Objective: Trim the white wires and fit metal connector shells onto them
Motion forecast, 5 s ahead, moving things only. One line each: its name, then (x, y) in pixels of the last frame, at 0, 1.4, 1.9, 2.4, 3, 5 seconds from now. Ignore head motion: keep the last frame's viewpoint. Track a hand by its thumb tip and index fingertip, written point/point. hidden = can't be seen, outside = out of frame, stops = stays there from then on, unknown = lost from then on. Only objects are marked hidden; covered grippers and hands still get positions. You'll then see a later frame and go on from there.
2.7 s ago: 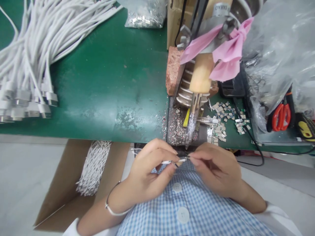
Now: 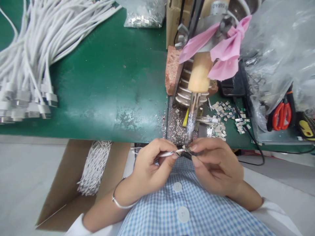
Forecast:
pair of white cables with metal connectors: (168, 154) (167, 155) (167, 156) (167, 156) (167, 160) (94, 182)
left hand: (175, 155)/(178, 155) (175, 156)/(177, 157) (174, 157)/(176, 157) (175, 156)/(177, 157) (174, 161)/(177, 161) (101, 185)/(101, 182)
right hand: (196, 160)/(198, 167) (194, 158)/(194, 166) (194, 159)/(194, 168) (193, 158)/(194, 166) (195, 164)/(196, 173) (178, 192)/(179, 198)

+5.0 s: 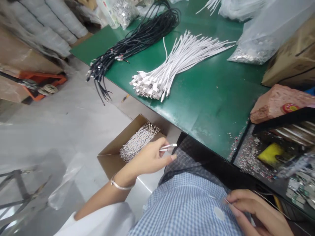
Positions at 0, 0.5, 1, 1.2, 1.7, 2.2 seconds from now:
pair of white cables with metal connectors: (166, 148) (220, 172) (232, 165) (237, 163) (243, 162) (244, 162)
left hand: (170, 154)/(168, 152) (231, 182)/(226, 187) (244, 173)/(239, 174) (249, 171)/(241, 170) (260, 170)/(251, 169) (260, 170)/(248, 168)
right hand: (236, 206)/(236, 213) (259, 208)/(257, 207) (269, 196)/(268, 196) (275, 194)/(274, 193) (282, 192)/(282, 191) (282, 193)/(281, 192)

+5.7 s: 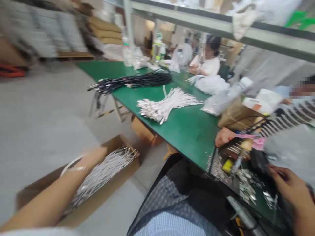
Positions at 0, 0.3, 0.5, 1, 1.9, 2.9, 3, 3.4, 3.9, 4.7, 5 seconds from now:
pair of white cables with bare ends: hidden hidden hidden hidden hidden (189, 87) (189, 97) (194, 110) (202, 151) (201, 167) (201, 168)

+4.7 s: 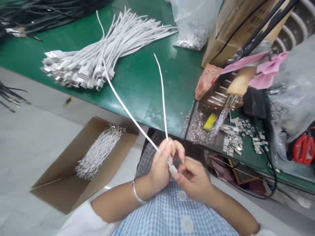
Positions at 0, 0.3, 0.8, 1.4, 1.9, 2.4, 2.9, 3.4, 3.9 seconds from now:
pair of white cables with bare ends: (162, 144) (163, 145) (162, 145) (104, 133) (111, 145) (144, 165) (178, 186) (191, 174) (189, 163)
left hand: (169, 141)/(173, 156) (168, 149)/(177, 159) (168, 165)/(175, 155) (25, 75)/(63, 97) (70, 102)/(100, 120) unknown
right hand: (173, 174)/(182, 181) (176, 171)/(183, 178) (168, 168)/(170, 176) (172, 171)/(176, 177) (172, 171)/(175, 175) (179, 172)/(182, 181) (243, 215)/(228, 193) (204, 185)/(199, 176) (205, 163)/(206, 164)

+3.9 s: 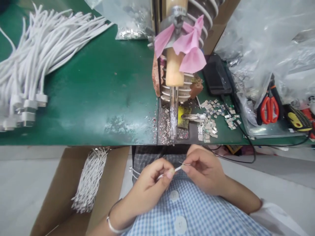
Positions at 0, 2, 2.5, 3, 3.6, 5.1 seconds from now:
pair of white cables with bare ends: (167, 174) (173, 169) (163, 174) (157, 178) (158, 178) (150, 175)
red-handled scissors: (270, 107) (291, 108) (200, 180) (191, 176) (191, 178) (185, 176)
left hand: (173, 170)/(171, 181) (175, 168)/(173, 176) (169, 171)/(172, 177) (167, 173)/(170, 180) (168, 174)/(169, 181) (165, 169)/(166, 177)
right hand: (182, 168)/(184, 168) (267, 112)/(271, 107) (195, 191)/(197, 172) (187, 174)/(187, 175) (189, 175)/(189, 179) (182, 172)/(184, 176)

